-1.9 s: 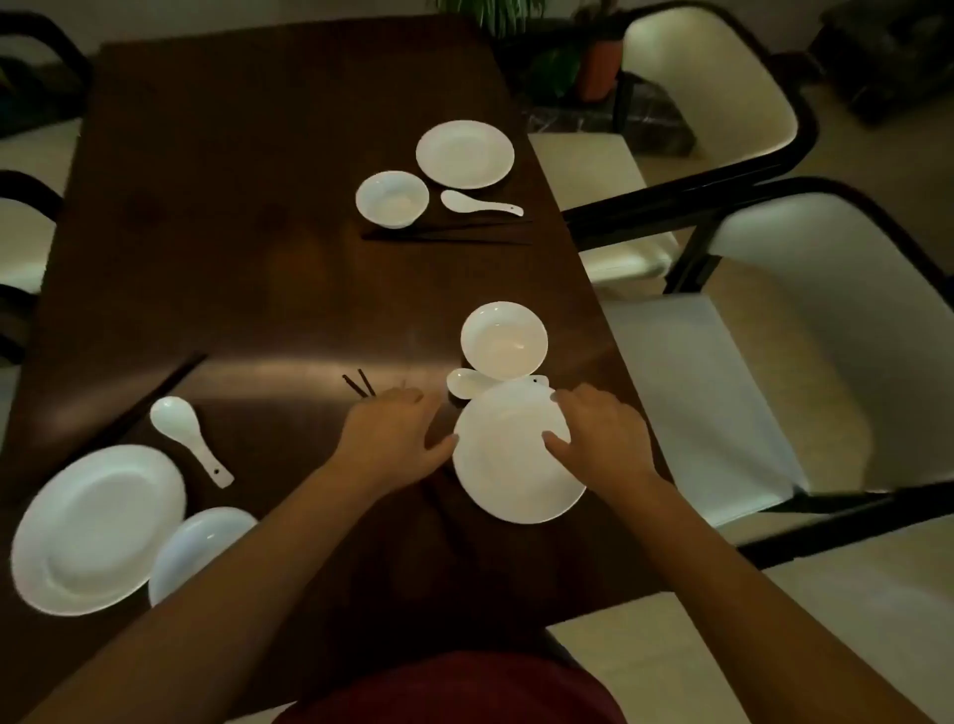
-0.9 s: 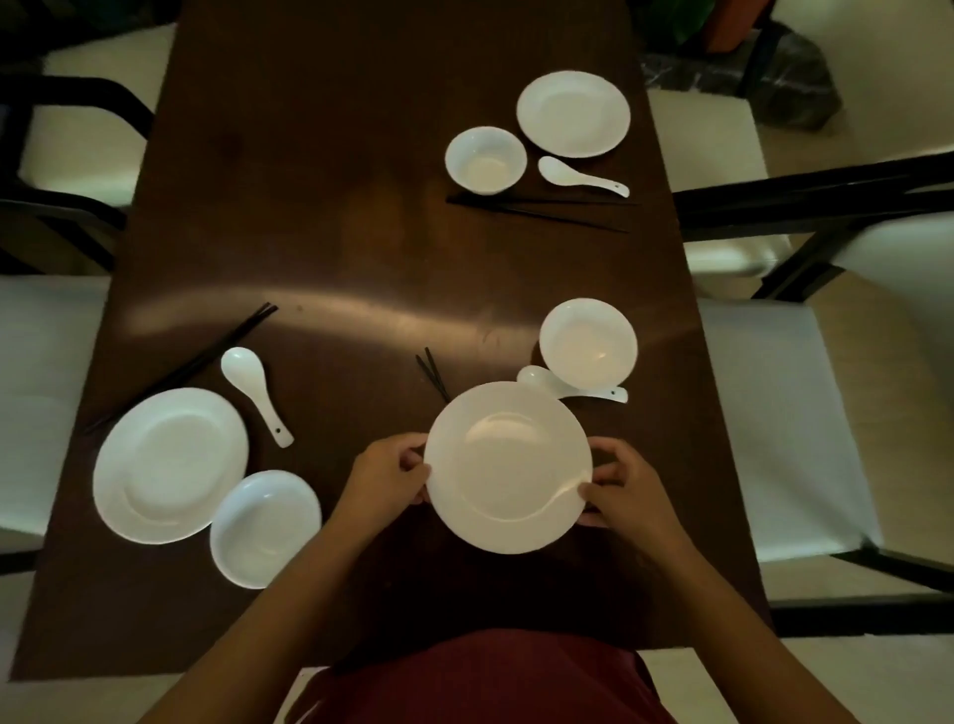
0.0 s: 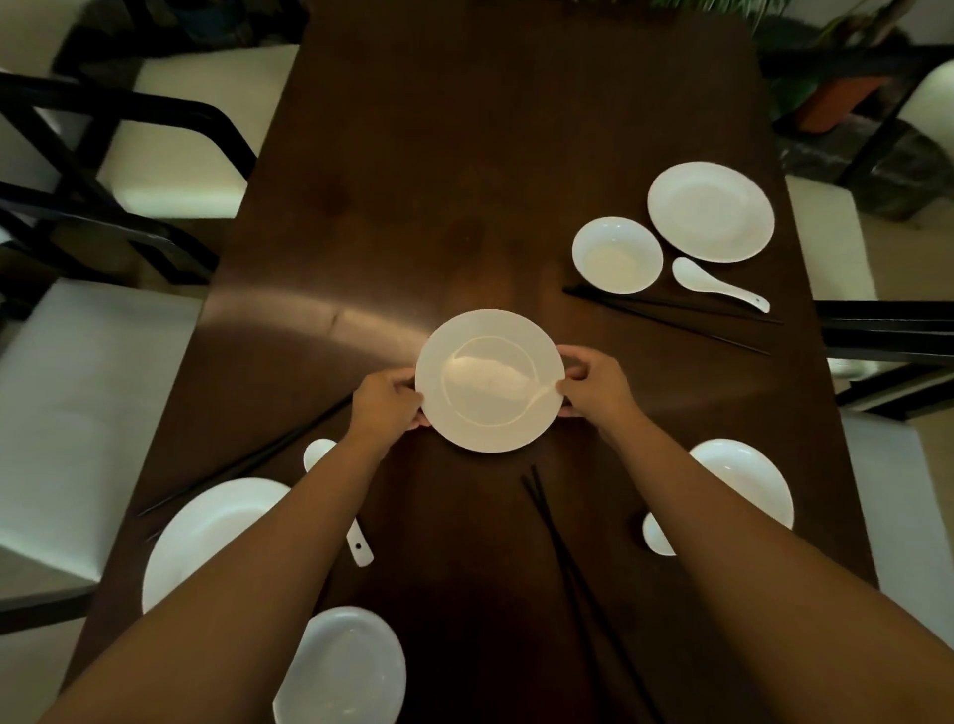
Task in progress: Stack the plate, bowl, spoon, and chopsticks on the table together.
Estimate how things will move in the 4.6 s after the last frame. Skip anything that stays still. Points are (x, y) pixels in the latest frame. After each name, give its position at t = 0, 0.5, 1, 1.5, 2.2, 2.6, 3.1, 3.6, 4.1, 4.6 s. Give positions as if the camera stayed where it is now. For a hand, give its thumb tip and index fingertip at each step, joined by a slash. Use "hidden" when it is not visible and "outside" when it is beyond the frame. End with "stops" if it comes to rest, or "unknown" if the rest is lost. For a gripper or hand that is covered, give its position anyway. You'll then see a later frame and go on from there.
white plate: (212, 540) (212, 540) (212, 540) (238, 574) (331, 465) (474, 382) (484, 379) (509, 395) (514, 397) (524, 390)
left hand: (414, 397)/(423, 373) (394, 405)/(394, 385) (209, 648)/(166, 574) (203, 630)/(154, 596) (263, 488)/(256, 441) (403, 388)/(415, 351) (423, 379)/(429, 362) (448, 400)/(444, 367) (462, 404)/(449, 367) (462, 409)/(445, 373)
right hand: (552, 382)/(547, 350) (532, 378)/(537, 357) (275, 530)/(251, 480) (285, 522)/(272, 483) (419, 418)/(419, 394) (542, 369)/(545, 350) (545, 366)/(552, 345) (575, 380)/(577, 359) (653, 353)/(651, 347) (752, 254)/(761, 260)

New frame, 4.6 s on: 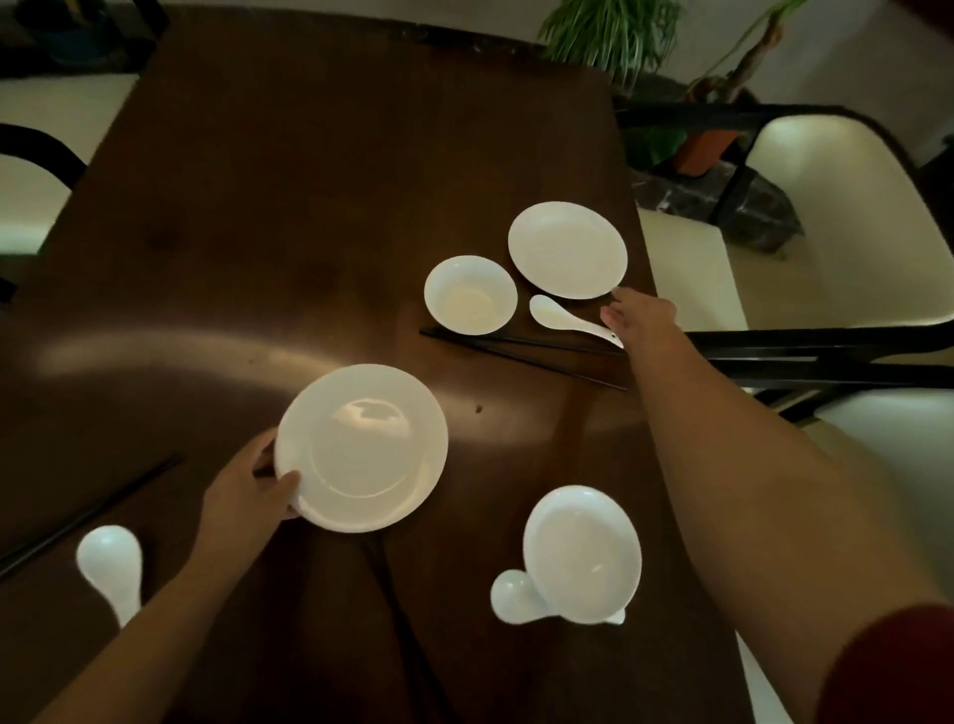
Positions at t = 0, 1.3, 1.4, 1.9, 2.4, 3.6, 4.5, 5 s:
white plate: (568, 249) (399, 414) (383, 425) (372, 437) stops
small white bowl: (471, 294) (471, 294) (471, 294) (471, 294) (471, 294) (362, 433) (332, 450) (332, 450)
small white bowl: (583, 554) (583, 554) (583, 554) (583, 554) (583, 554) (583, 554) (580, 547) (401, 419)
left hand: (298, 471)/(282, 429) (266, 418)/(295, 423) (287, 431)/(298, 431) (306, 456)/(300, 438) (299, 451)/(290, 440) (306, 457)/(298, 440) (306, 467)/(293, 441) (305, 469)/(296, 440)
right hand: (601, 291)/(616, 296) (474, 420)/(472, 402) (458, 427)/(454, 410) (448, 424)/(442, 410) (502, 345)/(512, 338) (416, 421)/(421, 398) (621, 543)/(614, 511) (450, 417)/(451, 403)

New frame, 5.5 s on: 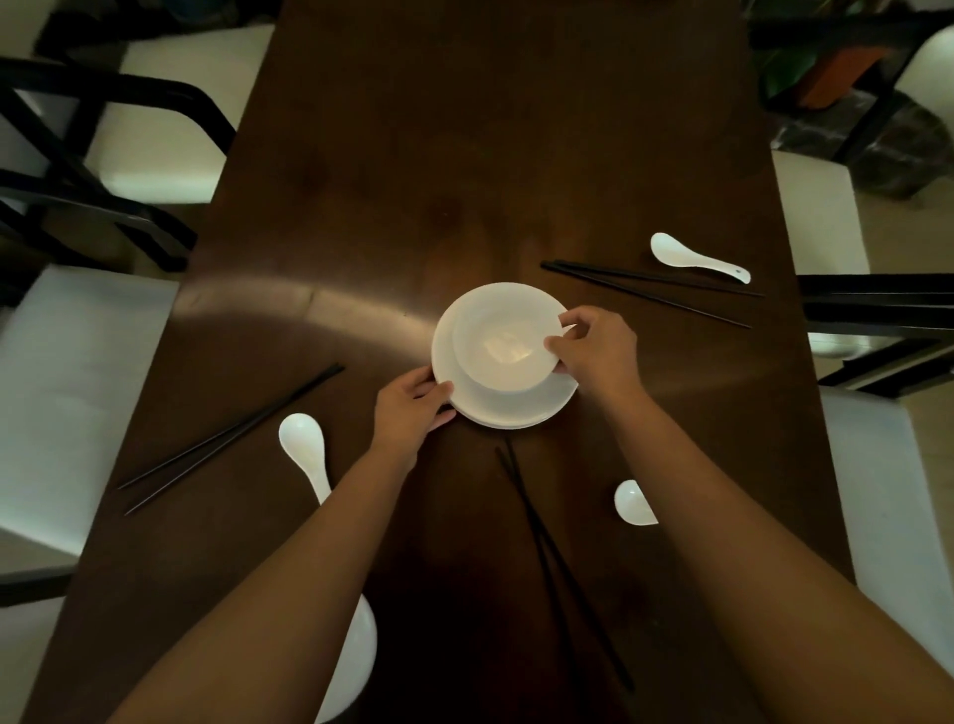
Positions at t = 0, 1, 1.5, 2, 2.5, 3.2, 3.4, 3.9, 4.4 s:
small white bowl: (349, 658) (318, 641) (373, 520) (503, 333) stops
white ceramic spoon: (310, 457) (310, 457) (310, 457) (310, 457) (310, 457) (310, 457) (315, 465) (366, 476) (550, 483)
left hand: (446, 383)/(432, 365) (295, 677)/(262, 586) (323, 523)/(333, 473) (449, 333)/(447, 304) (456, 340)/(450, 310) (292, 470)/(295, 471) (317, 481)/(319, 485) (376, 480)/(394, 469) (545, 491)/(563, 474)
right hand: (545, 338)/(555, 319) (359, 630)/(369, 570) (436, 496)/(429, 465) (561, 328)/(557, 309) (562, 329)/(560, 313) (356, 494)/(373, 473) (328, 505)/(339, 498) (386, 525)/(386, 518) (675, 509)/(674, 474)

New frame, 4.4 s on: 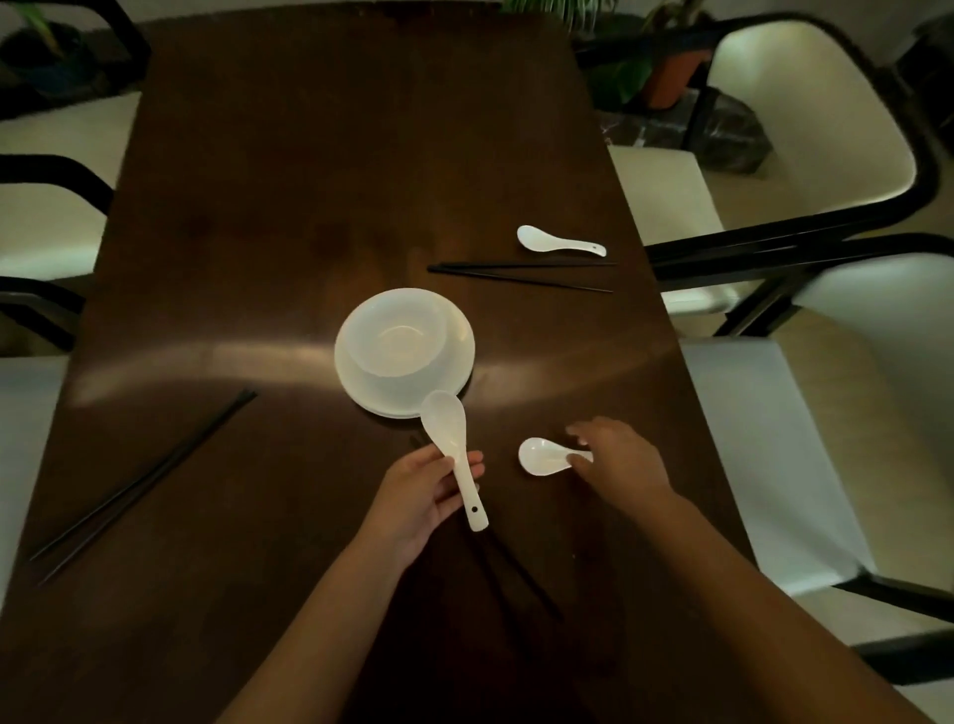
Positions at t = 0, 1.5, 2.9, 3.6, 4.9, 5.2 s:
white ceramic spoon: (455, 452) (507, 381) hidden hidden hidden hidden
white ceramic spoon: (558, 457) (512, 371) hidden hidden hidden hidden
white ceramic spoon: (558, 242) (558, 242) (513, 332) (401, 358) (366, 338) (366, 337)
left hand: (451, 460)/(465, 443) (502, 388)/(511, 375) (514, 344)/(516, 327) (374, 363)/(397, 372) (296, 343)/(286, 332) (214, 450)/(183, 418)
right hand: (571, 453)/(568, 426) (536, 301)/(530, 297) (518, 331)/(524, 343) (441, 313)/(430, 310) (412, 340)/(423, 319) (427, 485)/(456, 450)

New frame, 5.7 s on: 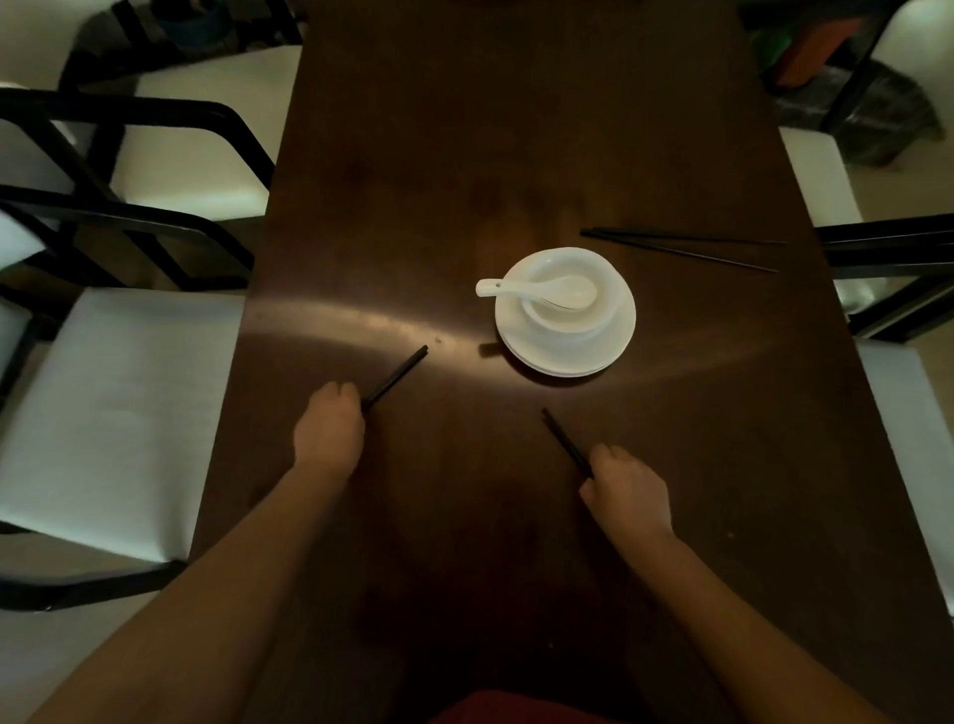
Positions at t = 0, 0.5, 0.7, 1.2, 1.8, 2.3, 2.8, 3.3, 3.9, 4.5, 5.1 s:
pair of black chopsticks: (350, 412) (406, 433) (472, 464) (566, 432) (626, 371) (648, 384) (700, 391) (714, 405) (769, 277) (765, 279) (755, 299)
pair of black chopsticks: (608, 496) (542, 492) (517, 465) (575, 432) (636, 366) (658, 380) (709, 390) (719, 404) (776, 280) (769, 280) (759, 300)
pair of black chopsticks: (681, 245) (681, 245) (681, 245) (681, 245) (680, 242) (706, 305) (723, 372) (723, 386) (792, 262) (780, 271) (766, 294)
left hand: (354, 407)/(352, 404) (405, 431)/(426, 434) (476, 437)/(503, 434) (565, 397)/(585, 395) (614, 338)/(627, 329) (633, 346)/(649, 340) (707, 358)/(739, 361) (751, 373)/(761, 375) (630, 358)/(681, 343) (655, 366)/(674, 357) (626, 364)/(663, 356)
right hand: (590, 470)/(588, 467) (531, 456)/(530, 447) (509, 423)/(510, 419) (554, 357)/(550, 355) (707, 258)/(708, 236) (725, 309)/(716, 307) (746, 330)/(727, 328) (693, 300)/(674, 325) (853, 170)/(837, 192) (846, 181)/(835, 189) (810, 220)/(803, 227)

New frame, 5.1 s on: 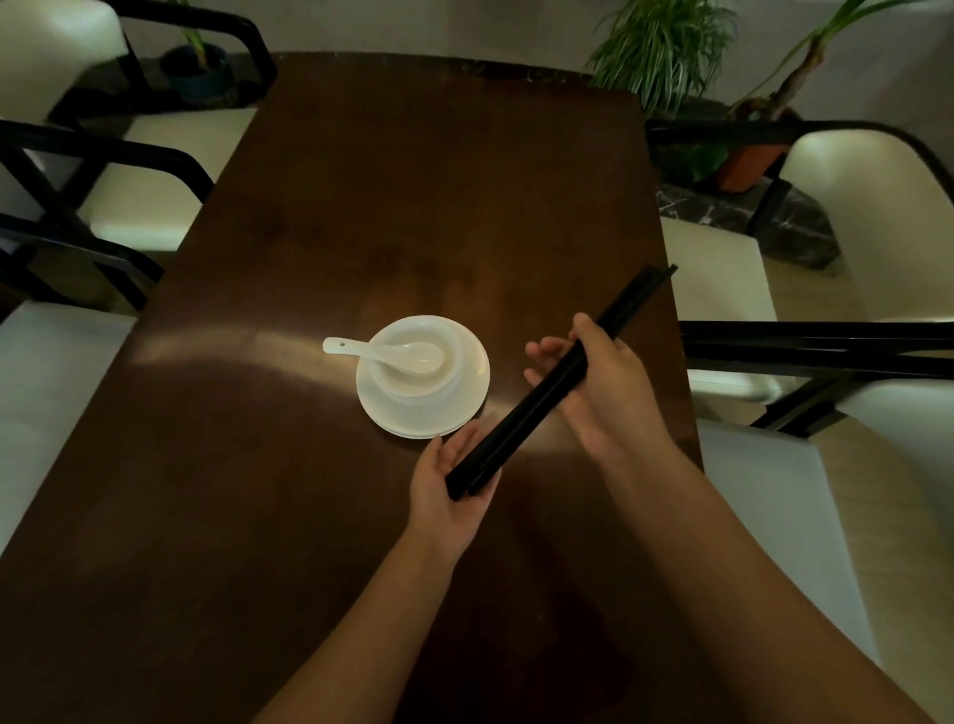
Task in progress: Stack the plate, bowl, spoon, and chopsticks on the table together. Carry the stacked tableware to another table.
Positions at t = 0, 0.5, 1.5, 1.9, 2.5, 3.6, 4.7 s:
white plate: (423, 378) (423, 378) (423, 378) (423, 378) (426, 381) outside hidden
small white bowl: (416, 358) (416, 358) (416, 358) (416, 358) (420, 364) outside hidden
white ceramic spoon: (388, 354) (388, 354) (388, 354) (388, 354) (392, 359) outside hidden
pair of black chopsticks: (555, 384) (466, 409) (451, 401) (452, 404) (453, 409) outside hidden
pair of black chopsticks: (558, 385) (469, 410) (454, 403) (454, 405) (456, 411) outside hidden
pair of black chopsticks: (563, 381) (472, 405) (456, 398) (457, 401) (459, 408) outside hidden
left hand: (448, 433)/(488, 428) (385, 454)/(400, 460) (341, 438)/(379, 448) (316, 379)/(327, 381) (368, 374)/(373, 363) outside unknown
right hand: (572, 319)/(563, 325) (497, 364)/(500, 370) (504, 364)/(492, 380) (471, 405)/(476, 403) (471, 416)/(479, 404) outside unknown

